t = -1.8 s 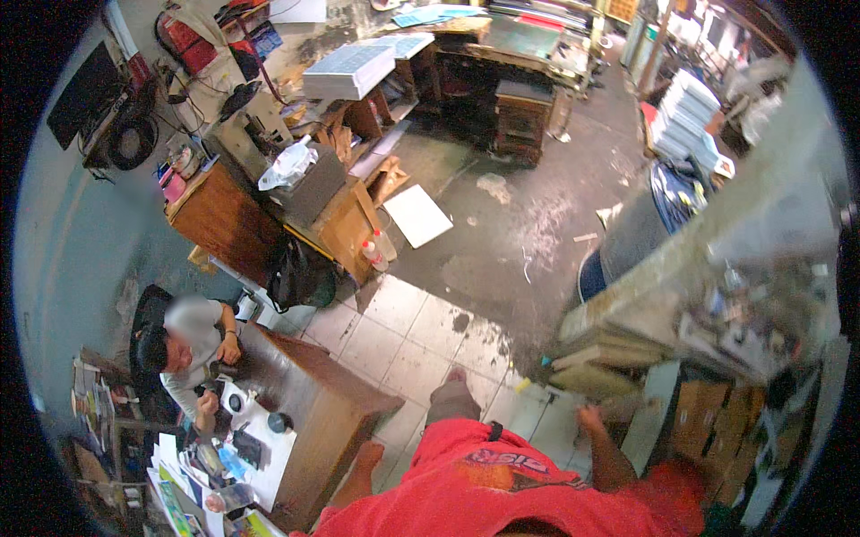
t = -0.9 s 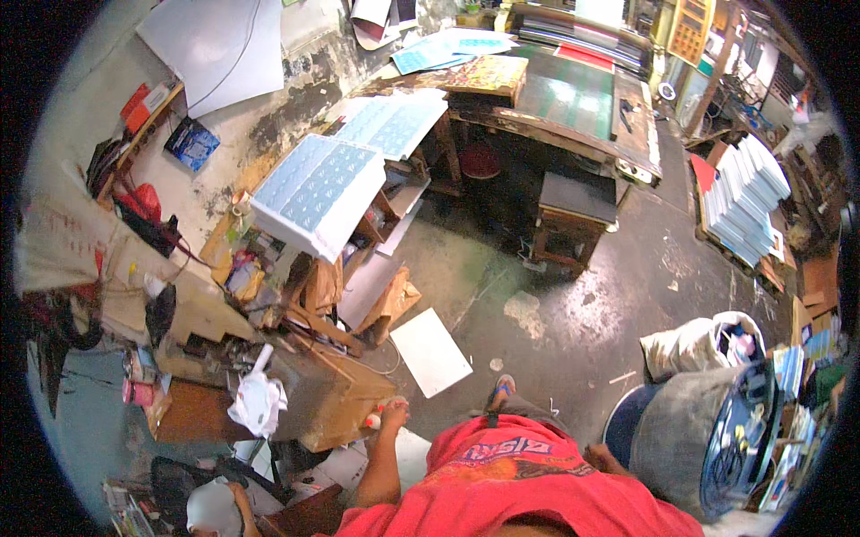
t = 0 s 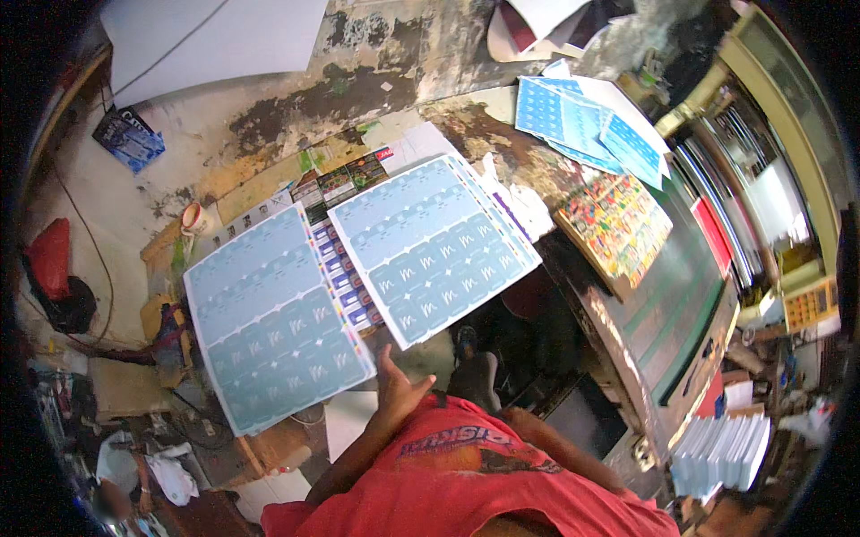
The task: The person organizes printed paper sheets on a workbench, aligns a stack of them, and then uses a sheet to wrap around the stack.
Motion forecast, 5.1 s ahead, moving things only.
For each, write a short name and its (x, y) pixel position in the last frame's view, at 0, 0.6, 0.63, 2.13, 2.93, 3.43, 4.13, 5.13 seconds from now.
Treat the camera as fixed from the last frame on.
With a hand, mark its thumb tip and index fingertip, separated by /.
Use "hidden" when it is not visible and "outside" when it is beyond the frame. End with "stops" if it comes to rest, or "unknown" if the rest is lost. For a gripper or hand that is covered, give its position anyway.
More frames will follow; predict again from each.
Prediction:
stack of light blue printed sheets: (430, 244) (431, 245) (432, 245) (420, 208) (421, 206) (424, 215) (423, 198) (408, 190)
left hand: (432, 380)/(389, 347) (433, 345)/(393, 326) (433, 343)/(396, 325) (402, 299)/(377, 288) (383, 297)/(377, 302) (371, 308)/(369, 308) (438, 264)/(432, 246) (437, 248)/(418, 258)
right hand: (496, 426)/(495, 419) (468, 174)/(438, 163) (467, 174)/(441, 165) (509, 244)/(513, 226) (508, 227)/(511, 228) (512, 245)/(508, 244) (485, 247)/(494, 215) (453, 242)/(462, 237)

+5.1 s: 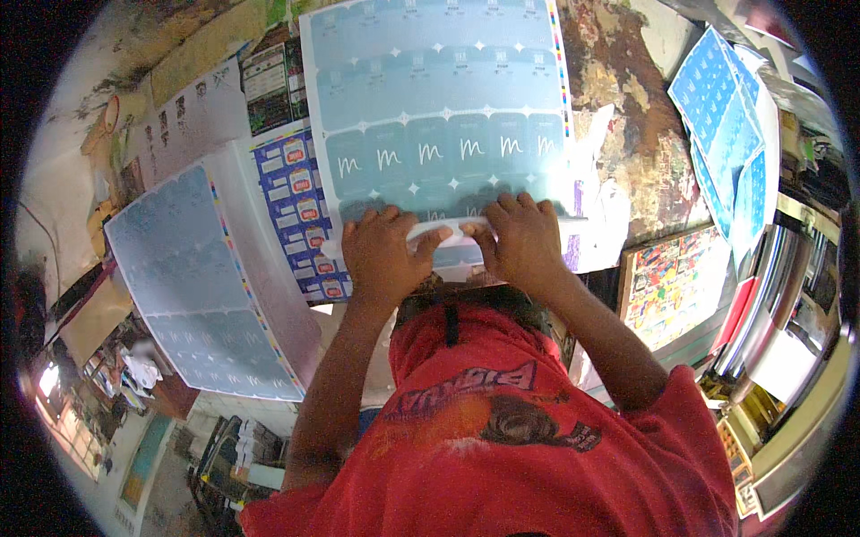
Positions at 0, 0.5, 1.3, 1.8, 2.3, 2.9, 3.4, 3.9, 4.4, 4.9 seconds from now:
stack of light blue printed sheets: (437, 114) (441, 155) (587, 93) (654, 93) stops
stack of light blue printed sheets: hidden hidden (424, 131) (424, 131) (446, 121) (443, 112) (448, 118) (439, 104) (441, 106) (450, 148)
left hand: (445, 231)/(412, 224) (437, 288)/(401, 262) (510, 194)/(505, 203) (465, 201)/(443, 184) (346, 240)/(343, 239) (342, 236)/(340, 226) (435, 249)/(432, 232) (435, 236)/(411, 220) (440, 215)/(410, 209) (390, 289)/(372, 265)
right hand: (474, 230)/(493, 218) (525, 268)/(552, 248) (678, 197)/(676, 200) (680, 203)/(685, 198) (559, 222)/(555, 216) (555, 222)/(556, 219) (548, 236)/(579, 218) (476, 229)/(488, 206) (473, 209)/(487, 201) (547, 264)/(560, 238)

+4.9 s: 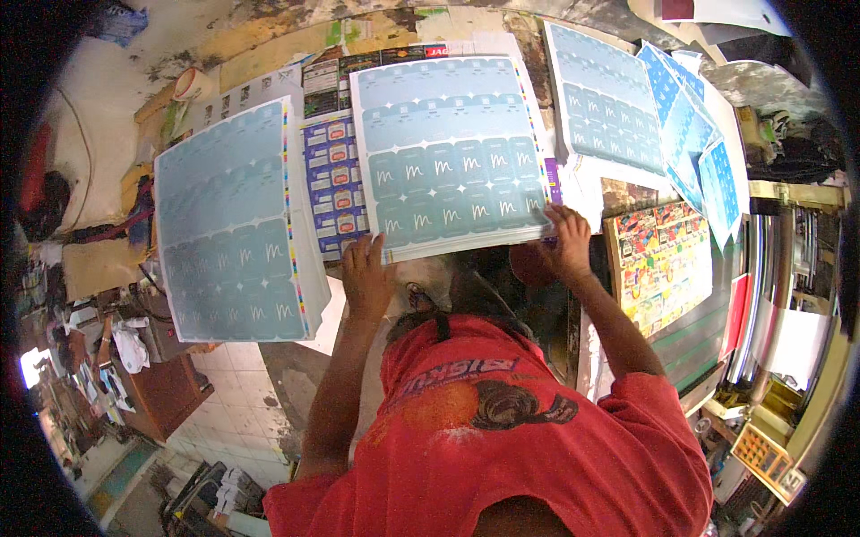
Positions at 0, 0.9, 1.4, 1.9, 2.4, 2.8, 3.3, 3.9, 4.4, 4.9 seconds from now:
stack of light blue printed sheets: (450, 153) (466, 171) (461, 167) (461, 145) (452, 164) (455, 160) (444, 112) (446, 136) (446, 123) (445, 175)
left hand: (399, 265)/(385, 237) (382, 82)/(378, 95) (401, 105)/(383, 102) (413, 138)/(400, 92) (417, 161)/(374, 119) (435, 261)/(442, 240) (438, 144)/(409, 148) (441, 203)/(415, 212) (435, 163)/(408, 180) (406, 51)/(376, 81)
right hand: (538, 240)/(544, 210) (537, 72)/(521, 81) (504, 88)/(498, 85) (496, 113)/(487, 72) (506, 138)/(522, 100) (498, 256)/(492, 229) (482, 141)/(504, 140) (477, 195)/(502, 193) (473, 152)/(502, 161) (446, 42)/(482, 71)

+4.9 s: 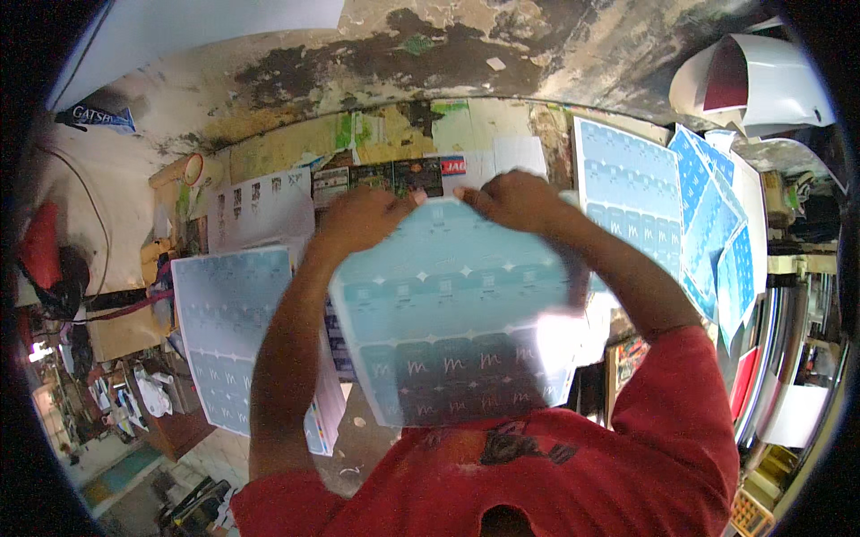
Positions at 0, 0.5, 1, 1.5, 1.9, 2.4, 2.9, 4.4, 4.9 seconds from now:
stack of light blue printed sheets: (632, 195) (632, 195) (632, 195) (632, 195) (632, 195) (632, 195) (632, 195) (626, 210) (484, 259)
stack of light blue printed sheets: (457, 309) (466, 289) (469, 270) (469, 286) (468, 291) (427, 269) (459, 260) (658, 379) (658, 379)
left hand: (418, 198)/(388, 220) (381, 207)/(386, 213) (413, 230)/(402, 209) (396, 227)/(371, 209) (441, 396)/(427, 380) (403, 387)/(394, 374) (352, 322)/(318, 298) (576, 241)/(569, 235) (404, 326)/(386, 311)
right hand: (461, 193)/(500, 215) (536, 202)/(528, 208) (513, 229)/(515, 201) (520, 217)/(518, 202) (472, 198)/(482, 197) (500, 184)/(507, 163) (565, 296)/(576, 265) (651, 326)/(679, 306) (575, 348)/(578, 329)

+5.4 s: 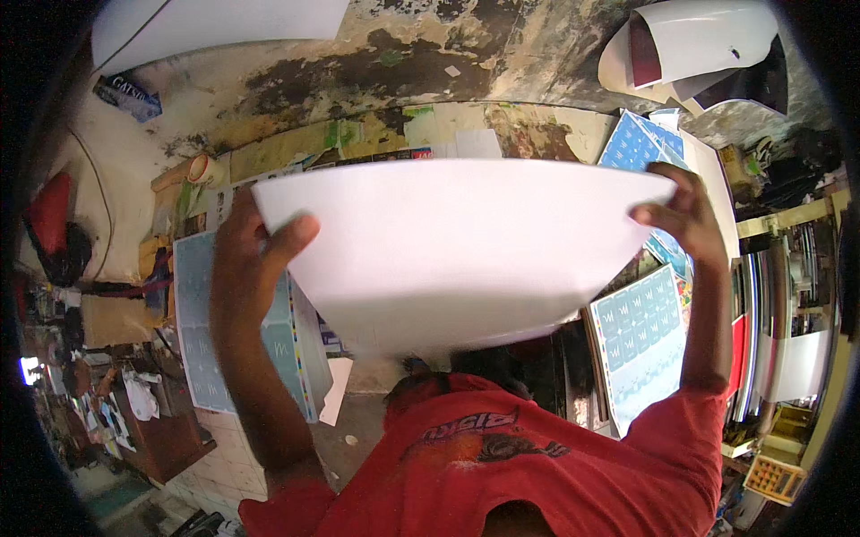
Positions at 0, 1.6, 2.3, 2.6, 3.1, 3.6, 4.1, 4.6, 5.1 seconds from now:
stack of light blue printed sheets: (457, 248) (463, 272) (459, 267) (457, 235) (453, 234) (449, 229) (450, 209) (466, 256) (454, 276)
left hand: (324, 217)/(314, 204) (406, 217)/(391, 200) (448, 360)/(451, 348) (455, 296)/(437, 281) (450, 289)/(426, 296) (449, 291)/(429, 299) (470, 229)/(441, 236) (437, 181)/(419, 183) (381, 212)/(370, 220)
right hand: (625, 217)/(628, 199) (509, 205)/(512, 194) (503, 354)/(501, 334) (508, 292)/(520, 274) (483, 287)/(507, 285) (482, 287)/(505, 286) (523, 215)/(548, 218) (474, 180)/(485, 178) (500, 188)/(493, 193)

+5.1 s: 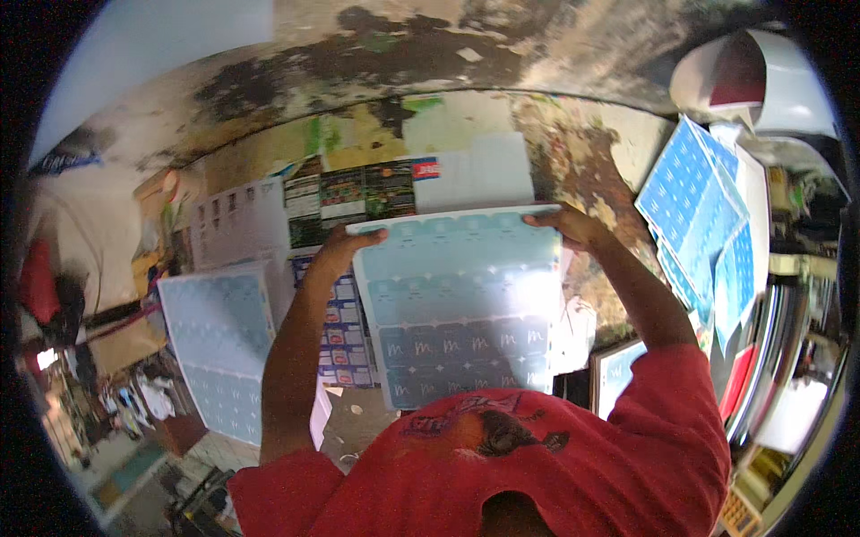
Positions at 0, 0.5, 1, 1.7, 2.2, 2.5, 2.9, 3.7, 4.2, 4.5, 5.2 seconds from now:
stack of light blue printed sheets: (464, 306) (468, 289) (464, 304) (443, 303) (460, 285) (488, 302) (611, 399) (633, 388) (684, 413) (678, 415) (660, 411)
stack of light blue printed sheets: (615, 372) (615, 372) (615, 372) (615, 372) (615, 372) (615, 372) (615, 372) (659, 388) (682, 396) (679, 398) hidden
left hand: (386, 232)/(376, 230) (408, 261)/(398, 230) (394, 239)/(374, 217) (404, 389)/(394, 376) (316, 324)/(297, 303) (346, 304)/(318, 266) (617, 338)/(599, 311) (656, 327)/(645, 311) (690, 370)/(699, 345) (680, 387)/(696, 354) (675, 362)/(662, 337)
right hand: (531, 220)/(522, 217) (517, 251)/(522, 214) (527, 234)/(526, 212) (475, 223)/(485, 197) (565, 318)/(575, 273) (580, 344)/(597, 316) (631, 444)/(614, 444) (658, 430)/(647, 427) (653, 482)/(650, 477) (648, 487)/(651, 476) (666, 460)/(652, 457)

